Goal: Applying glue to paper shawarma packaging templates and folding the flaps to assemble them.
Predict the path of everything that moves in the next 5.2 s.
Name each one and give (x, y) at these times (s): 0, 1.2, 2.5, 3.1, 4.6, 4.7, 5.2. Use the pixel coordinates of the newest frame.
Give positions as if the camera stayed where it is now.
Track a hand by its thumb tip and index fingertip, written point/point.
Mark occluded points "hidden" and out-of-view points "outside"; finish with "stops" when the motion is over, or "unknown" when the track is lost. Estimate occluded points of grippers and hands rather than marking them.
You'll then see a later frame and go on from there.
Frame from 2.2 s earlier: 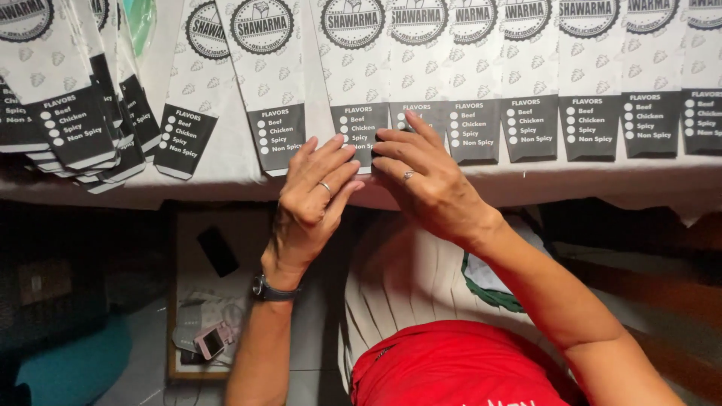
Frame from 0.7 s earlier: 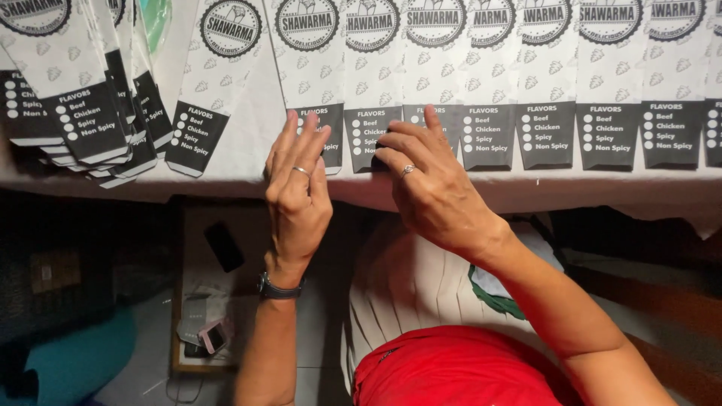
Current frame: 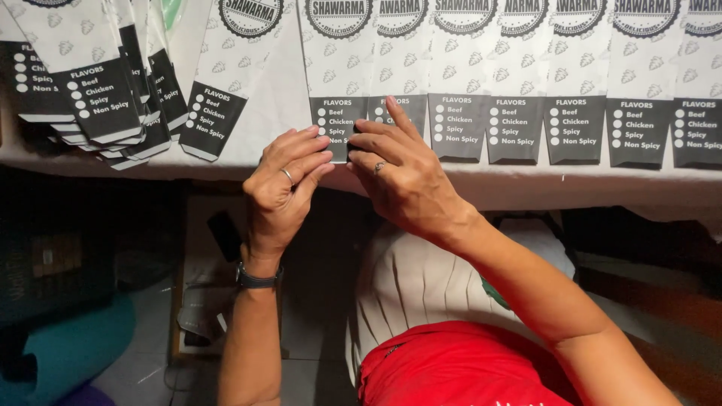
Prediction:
black and white shawarma wrapper: (237, 59) (267, 59) (276, 66) (278, 52) stops
black and white shawarma wrapper: hidden hidden hidden hidden (200, 67) (206, 66) (214, 59)
left hand: (330, 161)/(331, 157) (280, 139)/(283, 112) (276, 146)/(271, 147) (158, 92)/(98, 60) (153, 101)/(150, 106) (149, 95)/(143, 99) outside
right hand: (351, 161)/(354, 160) (366, 153)/(341, 148) (290, 146)/(302, 151) (306, 145)/(298, 145) (264, 149)/(226, 133) (249, 147)/(208, 121) (230, 162)/(214, 132)

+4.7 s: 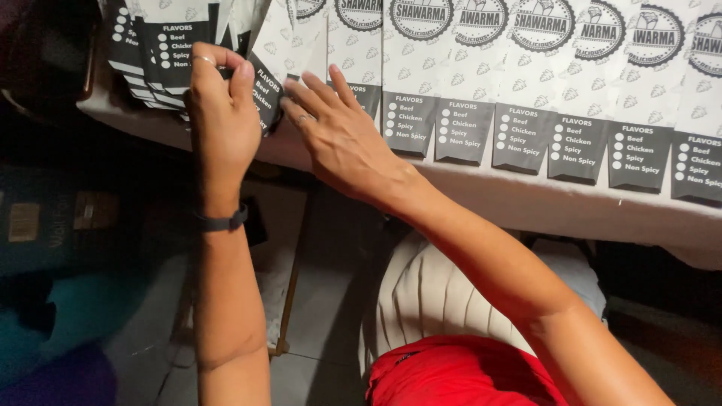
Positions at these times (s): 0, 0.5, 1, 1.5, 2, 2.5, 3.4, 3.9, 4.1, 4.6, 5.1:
black and white shawarma wrapper: (285, 51) (293, 45) (297, 45) (303, 45) (303, 48) (304, 44) (307, 29) (307, 29) hidden hidden hidden
left hand: (241, 67)/(235, 70) (60, 0)/outside (248, 75)/(235, 57) (298, 136)/(293, 124) (288, 133)/(285, 125) (272, 117)/(284, 113) (313, 162)/(317, 164) (604, 145)/(620, 141) outside outside outside
right hand: (316, 130)/(283, 100) (295, 142)/(284, 112) (314, 132)/(300, 105) (338, 142)/(347, 130) (296, 133)/(306, 137) (293, 130)/(308, 137) unknown

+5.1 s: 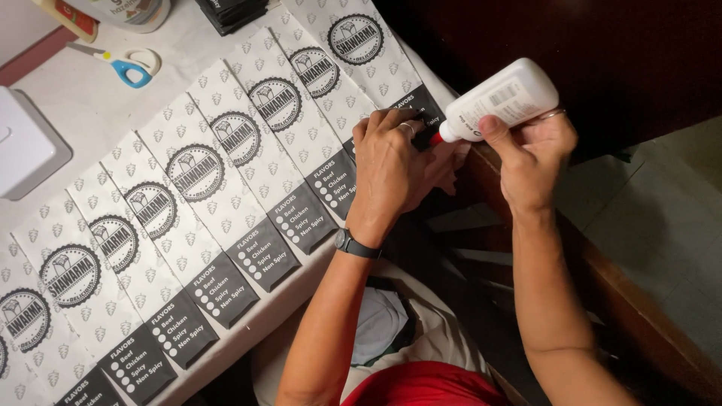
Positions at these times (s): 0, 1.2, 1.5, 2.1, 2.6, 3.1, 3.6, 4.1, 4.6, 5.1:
white glue bottle with red nozzle: (500, 101) (510, 105) (516, 104) (525, 96) (520, 110) (451, 135) (491, 123) (449, 140) (441, 143) (467, 138)
left hand: (442, 157)/(427, 132) (462, 145)/(425, 148) (448, 142)/(420, 131) (415, 136)/(419, 132) (383, 168)/(385, 163) (395, 190)/(384, 165) (390, 177)/(383, 163) (368, 170)/(381, 165) (353, 169)/(378, 161) (339, 200)/(342, 199)
right hand: (478, 115)/(510, 99) (490, 118)/(515, 105) (496, 115)/(521, 107) (507, 107)/(534, 92) (511, 123)/(530, 104) (437, 154)/(454, 134) (473, 133)/(499, 110) (432, 157)/(455, 133) (430, 156)/(441, 142) (456, 154)/(473, 140)

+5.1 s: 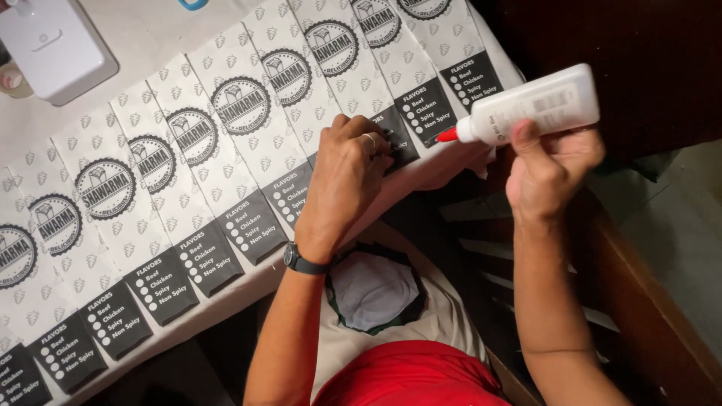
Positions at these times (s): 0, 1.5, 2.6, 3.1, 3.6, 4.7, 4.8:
white glue bottle with red nozzle: (532, 106) (494, 122) (426, 153) (413, 162) (458, 144) (401, 162) (384, 170)
left hand: (384, 154)/(387, 154) (371, 156)/(386, 156) (363, 210)/(346, 188) (346, 189)/(349, 189) (336, 196)/(336, 192) (311, 225)/(305, 216) (307, 222)/(304, 216)
right hand: (519, 120)/(536, 110) (477, 134)/(501, 112) (415, 180)/(437, 147) (399, 183)/(422, 146) (441, 153)/(470, 116) (387, 181)/(411, 142) (380, 192)/(399, 158)

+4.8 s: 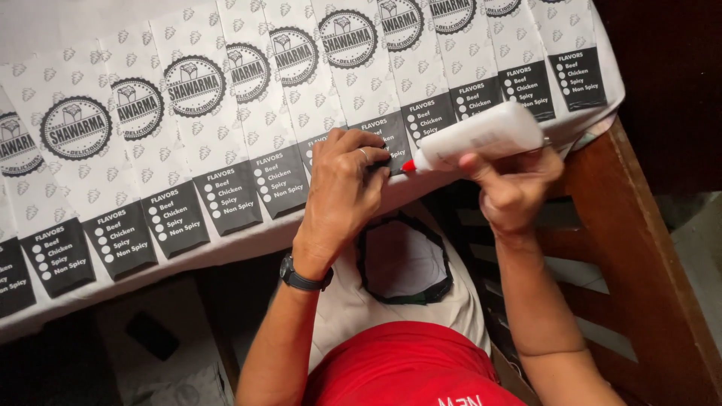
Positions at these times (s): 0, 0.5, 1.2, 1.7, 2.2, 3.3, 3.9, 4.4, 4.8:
white glue bottle with red nozzle: (479, 138) (499, 133) (409, 155) (438, 140) (391, 160) (322, 181) (346, 173) (403, 149) (303, 178)
left hand: (387, 171)/(388, 165) (372, 158)/(390, 166) (343, 208)/(338, 183) (343, 190)/(336, 181) (317, 177)/(337, 185) (275, 230)/(283, 200) (273, 202)/(288, 203) (254, 204)/(270, 202) (243, 241)/(230, 221)
right hand: (469, 159)/(499, 129) (479, 150)/(517, 118) (395, 179)/(421, 151) (420, 162)/(440, 146) (379, 184)/(403, 153) (315, 205)/(337, 181) (335, 200)/(357, 167) (392, 173)/(418, 147) (300, 204)/(317, 174)

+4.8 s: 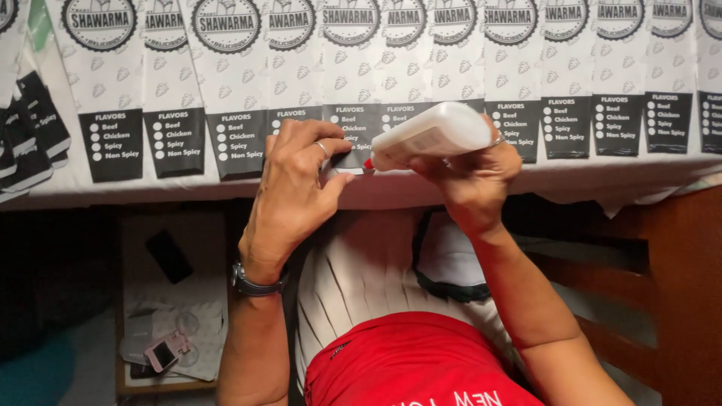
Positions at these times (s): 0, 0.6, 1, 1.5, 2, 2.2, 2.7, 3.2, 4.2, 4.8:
white glue bottle with red nozzle: (431, 135) (452, 135) (453, 134) (457, 133) (460, 132) (470, 127) (435, 136) (451, 135) (419, 138) (481, 130)
left hand: (350, 179)/(348, 155) (350, 166)/(350, 153) (351, 175)/(352, 153) (354, 176)/(352, 157) (352, 170)/(348, 166) (353, 167)/(349, 166) (352, 179)/(347, 163) (352, 172)/(345, 155) (339, 149)/(347, 148) (308, 143)/(320, 128)
right hand: (418, 159)/(446, 135) (433, 155)/(468, 127) (433, 161)/(462, 135) (435, 155)/(463, 129) (446, 151)/(471, 135) (463, 141)/(489, 123) (422, 152)/(445, 134) (436, 147)/(457, 140) (402, 156)/(429, 137) (465, 144)/(498, 125)

